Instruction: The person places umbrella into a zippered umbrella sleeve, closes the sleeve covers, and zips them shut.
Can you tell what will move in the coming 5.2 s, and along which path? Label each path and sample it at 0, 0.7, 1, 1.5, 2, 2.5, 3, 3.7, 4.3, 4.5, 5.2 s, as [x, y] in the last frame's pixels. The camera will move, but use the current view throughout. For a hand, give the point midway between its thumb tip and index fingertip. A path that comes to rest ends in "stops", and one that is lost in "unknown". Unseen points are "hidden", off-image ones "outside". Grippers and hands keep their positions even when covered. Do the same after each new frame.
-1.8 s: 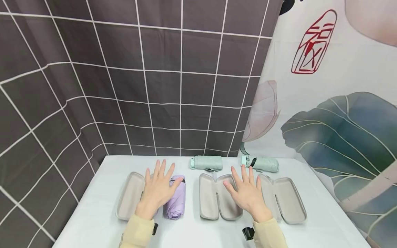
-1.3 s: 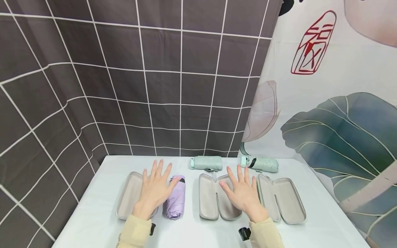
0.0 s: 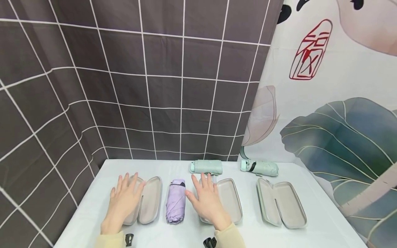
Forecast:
folded purple umbrella: [176, 202] [176, 202] [176, 202] [176, 202] [175, 201] [175, 201] [175, 201] [173, 199] [167, 198] [160, 199] [152, 198]
left hand: [140, 179] [127, 184] [122, 186] [121, 188] [126, 194] stops
right hand: [191, 185] [179, 189] [177, 192] [171, 195] [173, 196] [177, 197] [178, 198] [177, 197] [170, 196] [165, 196] [154, 194]

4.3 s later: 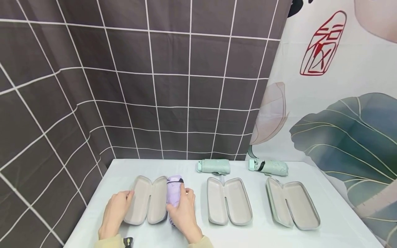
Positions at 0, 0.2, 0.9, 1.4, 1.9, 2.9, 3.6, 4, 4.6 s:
folded purple umbrella: [175, 198] [168, 199] [160, 198] [161, 199] [161, 198] [162, 200] [162, 200] [162, 200] hidden
purple zippered umbrella case with grey lining: [148, 200] [147, 201] [148, 200] [149, 199] [149, 199] [151, 199] [153, 198] [158, 198] [161, 198]
left hand: [133, 195] [134, 195] [134, 192] [135, 191] [136, 190] [139, 187] [150, 184] [160, 186] [169, 193]
right hand: [178, 196] [173, 196] [162, 194] [161, 196] [159, 195] [177, 193] [175, 201] stops

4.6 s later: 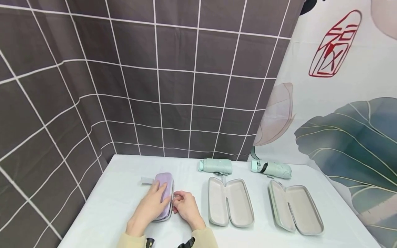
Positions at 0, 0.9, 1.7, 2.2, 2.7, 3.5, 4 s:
left hand: [169, 192] [173, 195] [167, 194] [150, 190] [152, 191] [152, 191] [151, 197]
right hand: [175, 199] [176, 200] [170, 193] [162, 192] [162, 199] [164, 204] [163, 205]

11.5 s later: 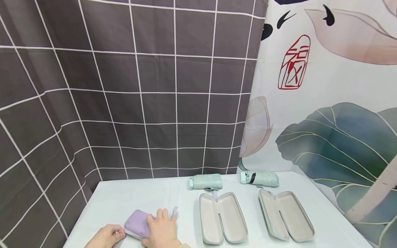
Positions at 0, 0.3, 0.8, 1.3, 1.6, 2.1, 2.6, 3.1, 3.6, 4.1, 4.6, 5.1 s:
left hand: [125, 238] [125, 237] [126, 238] [128, 239] [131, 238] [132, 237] [134, 236] [135, 236] [135, 236] [137, 233] [134, 231] [128, 232]
right hand: [147, 234] [146, 234] [147, 231] [146, 230] [146, 230] [149, 233] [148, 231] [150, 228] [143, 227] [152, 229] [150, 229] [148, 233]

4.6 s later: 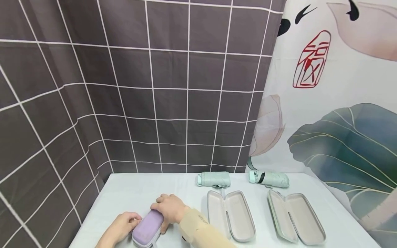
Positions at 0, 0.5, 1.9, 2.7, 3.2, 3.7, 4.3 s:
purple zippered umbrella case with grey lining: [153, 223] [151, 224] [153, 221] [157, 222] [160, 220] stops
left hand: [143, 223] [138, 223] [133, 222] [138, 220] [138, 220] [139, 219] [140, 216]
right hand: [158, 223] [157, 226] [159, 224] [163, 225] [166, 221] [171, 223] [169, 227]

